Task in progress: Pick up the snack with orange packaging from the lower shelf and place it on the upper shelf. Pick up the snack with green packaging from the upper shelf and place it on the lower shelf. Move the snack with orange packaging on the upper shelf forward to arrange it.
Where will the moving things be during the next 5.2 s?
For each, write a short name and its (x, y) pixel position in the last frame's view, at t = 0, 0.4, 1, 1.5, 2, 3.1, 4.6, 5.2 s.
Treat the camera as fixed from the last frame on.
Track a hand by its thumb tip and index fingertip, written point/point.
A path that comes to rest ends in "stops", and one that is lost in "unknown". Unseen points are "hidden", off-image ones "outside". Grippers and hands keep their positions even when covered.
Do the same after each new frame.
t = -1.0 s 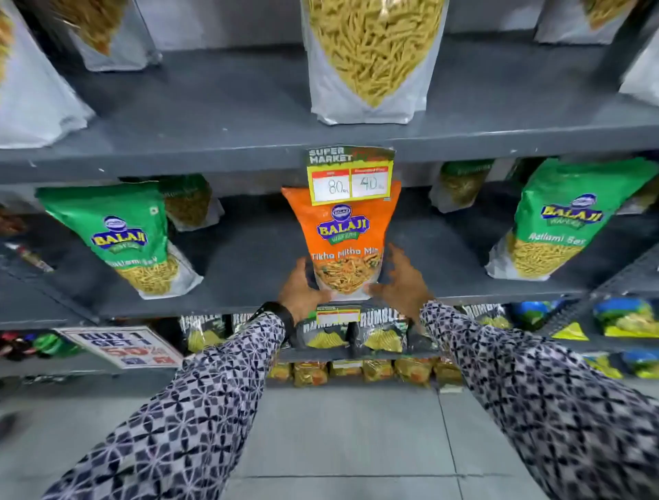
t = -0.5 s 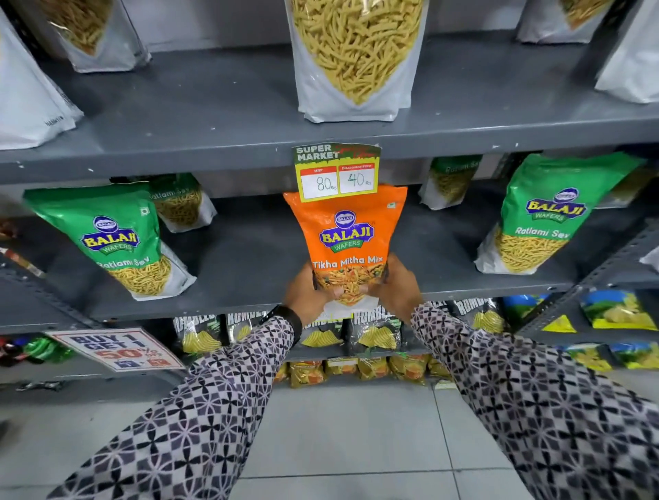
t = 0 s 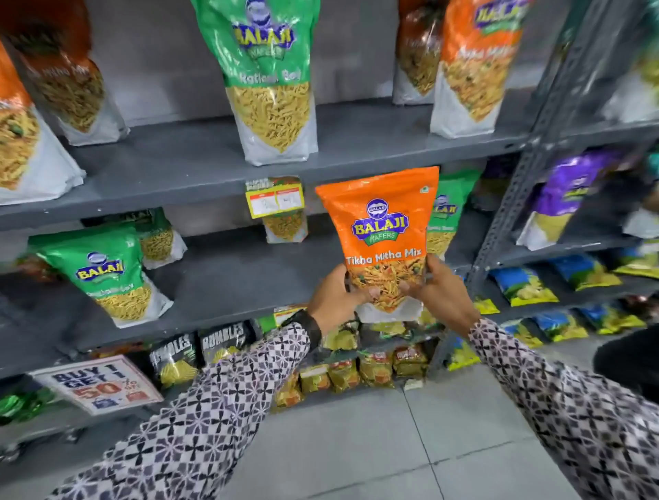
orange Balaji Tikha Mitha Mix snack bag: (383, 244) (403, 97) (389, 61) (387, 60) (387, 60) (387, 60) (387, 60) (359, 62)
green Balaji Ratlami Sev snack bag: (269, 70) (269, 70) (269, 70) (269, 70) (267, 66) (273, 258) (287, 242) (287, 242)
left hand: (380, 288)/(365, 272) (392, 146)/(367, 131) (377, 101)/(363, 90) (344, 108)/(328, 88) (270, 121)/(237, 88) (274, 297)/(254, 266) (322, 149)/(319, 138) (356, 125)/(336, 93)
right hand: (399, 282)/(406, 260) (420, 146)/(431, 129) (398, 96)/(413, 81) (398, 91)/(416, 71) (288, 122)/(311, 89) (295, 298)/(310, 274) (361, 157)/(370, 135) (367, 128)/(389, 96)

